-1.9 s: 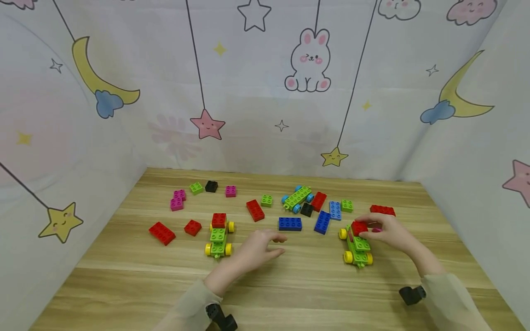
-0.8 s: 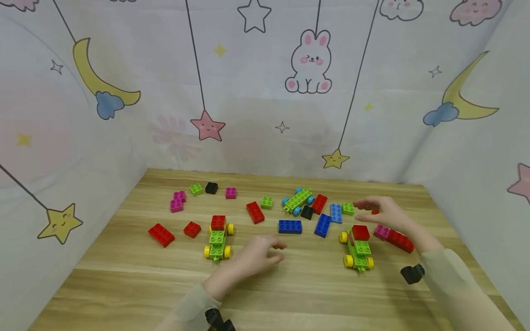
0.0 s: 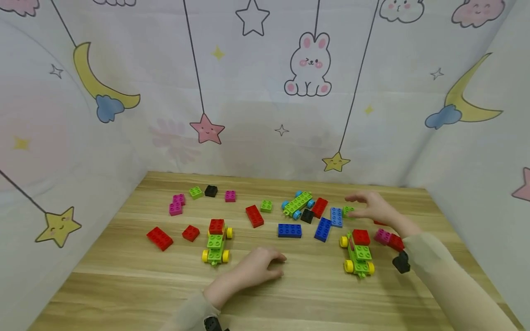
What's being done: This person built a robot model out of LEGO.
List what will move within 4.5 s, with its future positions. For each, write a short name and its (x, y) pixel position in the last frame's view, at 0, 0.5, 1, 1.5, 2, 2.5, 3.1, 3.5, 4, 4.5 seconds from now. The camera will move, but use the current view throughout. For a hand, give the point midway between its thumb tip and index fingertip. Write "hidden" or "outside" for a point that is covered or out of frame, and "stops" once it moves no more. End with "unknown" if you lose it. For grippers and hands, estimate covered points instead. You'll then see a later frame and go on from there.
light blue 2x4 LEGO plate: (336, 217) (336, 217) (336, 217) (337, 216) (341, 208) (352, 197) (338, 210) (312, 237) (295, 252) (289, 264)
right hand: (339, 206) (334, 211) (331, 215) (329, 216) (334, 208) (344, 197) (332, 210) (307, 236) (290, 251) (283, 260)

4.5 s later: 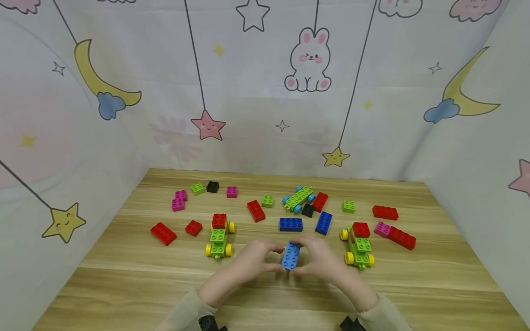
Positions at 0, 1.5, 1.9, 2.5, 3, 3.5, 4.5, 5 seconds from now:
light blue 2x4 LEGO plate: (291, 257) (290, 278) stops
left hand: (281, 257) (279, 277) (278, 275) (278, 281) (275, 276) (274, 275) (261, 215) (260, 213)
right hand: (285, 254) (289, 275) (290, 272) (289, 275) stops

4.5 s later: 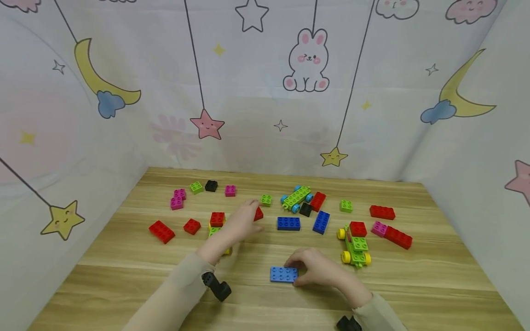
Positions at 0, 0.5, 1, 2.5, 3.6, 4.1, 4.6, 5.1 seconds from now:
red 2x4 LEGO brick: (258, 212) (257, 212) (255, 209) (260, 224) (264, 230) (272, 248) (271, 262) (273, 266)
left hand: (259, 214) (258, 212) (258, 216) (258, 221) (265, 232) (274, 250) (274, 264) (274, 269)

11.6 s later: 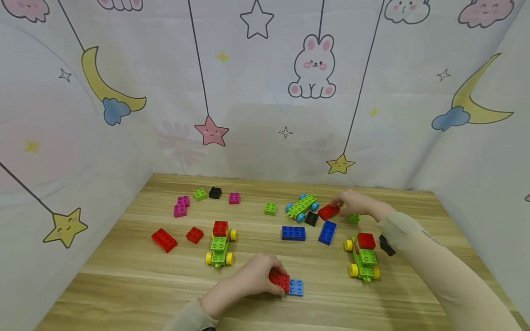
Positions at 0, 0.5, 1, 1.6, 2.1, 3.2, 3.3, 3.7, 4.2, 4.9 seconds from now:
red 2x4 LEGO brick: (330, 211) (329, 211) (329, 211) (332, 210) (338, 199) (319, 233) (316, 238) (307, 259) (306, 273) (305, 281)
right hand: (328, 210) (326, 208) (325, 210) (328, 208) (334, 198) (316, 233) (313, 238) (305, 259) (303, 271) (303, 279)

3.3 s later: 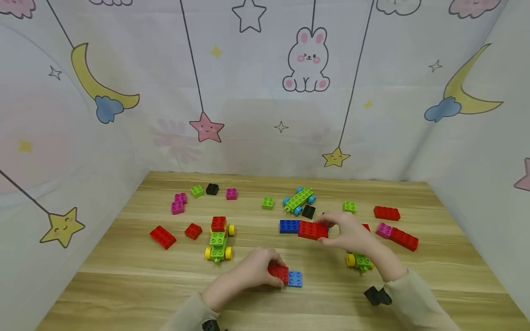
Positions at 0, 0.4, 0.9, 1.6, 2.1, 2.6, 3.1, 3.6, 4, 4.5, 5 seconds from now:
red 2x4 LEGO brick: (313, 231) (305, 251) (304, 265) (303, 272) stops
right hand: (311, 231) (303, 251) (301, 263) (301, 271) (301, 274) (301, 274) (298, 273) (291, 273) stops

